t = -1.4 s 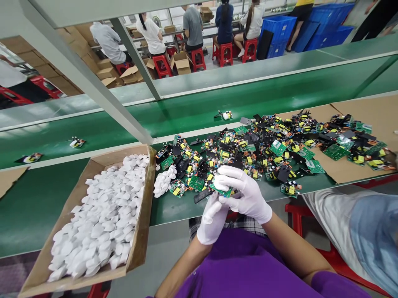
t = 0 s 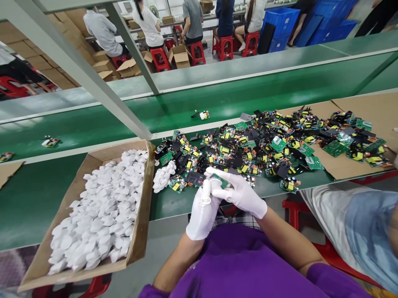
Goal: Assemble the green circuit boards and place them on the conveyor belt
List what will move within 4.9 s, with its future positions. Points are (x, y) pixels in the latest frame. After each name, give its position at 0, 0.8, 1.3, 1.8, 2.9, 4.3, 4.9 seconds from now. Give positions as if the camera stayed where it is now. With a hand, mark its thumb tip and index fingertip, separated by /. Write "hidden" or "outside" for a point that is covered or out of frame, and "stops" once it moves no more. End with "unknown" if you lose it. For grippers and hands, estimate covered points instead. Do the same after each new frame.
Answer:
green circuit board with black flap: (216, 181) (215, 180) (213, 181) (215, 187) (198, 192) (154, 187) (152, 181)
white plastic cap: (215, 185) (215, 187) (213, 182) (216, 188) (195, 191) (154, 188) (153, 181)
left hand: (210, 177)/(217, 184) (210, 177)/(218, 195) (216, 180)/(220, 188) (202, 182)/(220, 196) (184, 183)/(199, 195) (140, 183)/(161, 182) (139, 176)/(156, 174)
right hand: (213, 193)/(205, 171) (217, 183)/(206, 174) (218, 182)/(210, 165) (208, 195)/(205, 176) (214, 176)/(205, 167) (168, 173)/(161, 166) (168, 173)/(163, 167)

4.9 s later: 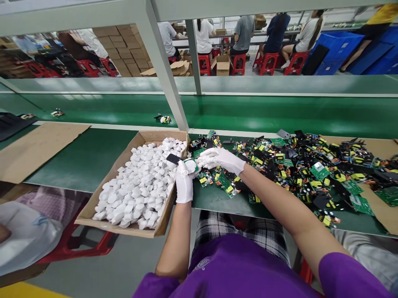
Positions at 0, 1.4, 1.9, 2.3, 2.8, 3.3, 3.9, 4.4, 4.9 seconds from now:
green circuit board with black flap: (188, 166) hidden (201, 172) (206, 171) (215, 171) (234, 174) (239, 179) (239, 180) (242, 175)
right hand: (204, 164)/(199, 157) (212, 171)/(208, 160) (199, 182)/(194, 168) (195, 187)/(186, 169) (230, 199)/(228, 185) (247, 184)/(248, 169) unknown

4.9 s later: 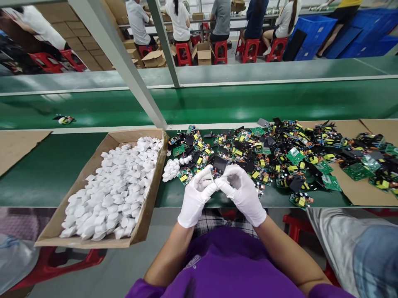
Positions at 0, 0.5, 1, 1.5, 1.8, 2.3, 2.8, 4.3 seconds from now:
green circuit board with black flap: (217, 172) (215, 174) (218, 175) (221, 181) (222, 185) (221, 186) (220, 187) (220, 178)
left hand: (216, 184)/(211, 168) (213, 182)/(214, 173) (217, 185)/(214, 169) (215, 180)/(221, 182) (217, 181)/(220, 188) (215, 179)/(218, 190) (218, 176)/(218, 192) (211, 170)/(221, 182)
right hand: (218, 182)/(222, 179) (221, 184)/(220, 177) (220, 183)/(222, 186) (218, 187)/(219, 175) (212, 192)/(216, 173) (212, 193)/(216, 168) (211, 193)/(212, 171) (211, 192)/(212, 162)

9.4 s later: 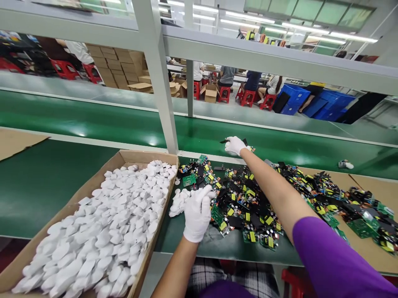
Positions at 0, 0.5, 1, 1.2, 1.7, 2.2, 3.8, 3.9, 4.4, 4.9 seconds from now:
green circuit board with black flap: (230, 145) (224, 153) stops
green circuit board with black flap: hidden hidden hidden (207, 191) (177, 201) hidden (211, 203) (225, 206) (247, 216) (253, 223)
white plastic cap: (226, 172) (223, 154) stops
white plastic cap: hidden hidden hidden hidden hidden (200, 191) (236, 215) (245, 219) (256, 225) (267, 232)
left hand: (207, 197)/(211, 186) (208, 196)/(214, 185) (209, 194)/(213, 185) (206, 191)/(208, 183) (187, 198)/(187, 199) unknown
right hand: (224, 148)/(225, 145) (231, 167)/(228, 163) (234, 175)/(228, 171) (234, 164)/(230, 161) (213, 187)/(203, 180) (202, 194)/(205, 194) (236, 219)/(234, 207) (243, 222)/(242, 213) (252, 232)/(252, 227) (252, 235)/(240, 205)

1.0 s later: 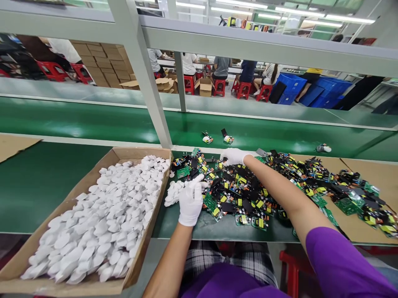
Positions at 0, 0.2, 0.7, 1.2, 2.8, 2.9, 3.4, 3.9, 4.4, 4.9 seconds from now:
green circuit board with black flap: hidden (197, 181) (167, 192) hidden (199, 191) (213, 193) (233, 200) (238, 206) (243, 200) (238, 202)
white plastic cap: hidden hidden hidden (192, 183) (222, 199) (229, 202) (240, 207) (251, 212) (246, 209) (241, 206)
left hand: (199, 183)/(203, 176) (195, 181)/(198, 174) (177, 188)/(178, 190) unknown
right hand: (225, 166)/(221, 162) (225, 155)/(221, 152) (202, 177)/(193, 171) (194, 185)/(198, 185) (222, 204)/(219, 192) (228, 205)/(226, 197) (236, 213)/(236, 209) (236, 216)/(226, 191) (240, 199)/(237, 186) (242, 202)/(240, 194)

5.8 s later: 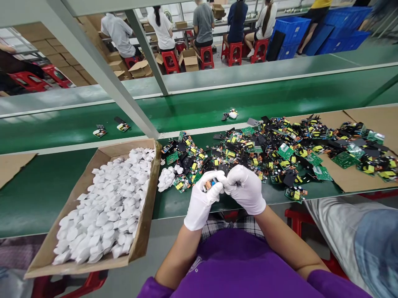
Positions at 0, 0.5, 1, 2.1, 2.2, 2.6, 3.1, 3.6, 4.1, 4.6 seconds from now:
green circuit board with black flap: (211, 184) (217, 189) (218, 177) (228, 180) (237, 184) (268, 180) (304, 187) (314, 174) (300, 184) (296, 185)
white plastic cap: (213, 177) (217, 177) (221, 176) (229, 179) (235, 178) (258, 178) (287, 176) (316, 175) (301, 181) hidden
left hand: (224, 183)/(223, 178) (227, 185)/(228, 188) (217, 184)/(218, 165) (226, 178)/(232, 174) (235, 176)/(239, 174) (263, 175)/(266, 182) (305, 176)/(302, 181) (325, 183)/(310, 176) (284, 175)/(288, 179) (285, 175)/(288, 179)
right hand: (223, 179)/(230, 187) (222, 176)/(229, 183) (215, 190)/(216, 166) (223, 189)/(225, 174) (230, 189)/(232, 175) (264, 189)/(274, 176) (297, 189)/(310, 188) (316, 185)/(326, 174) (302, 198)/(306, 169) (302, 191)/(303, 177)

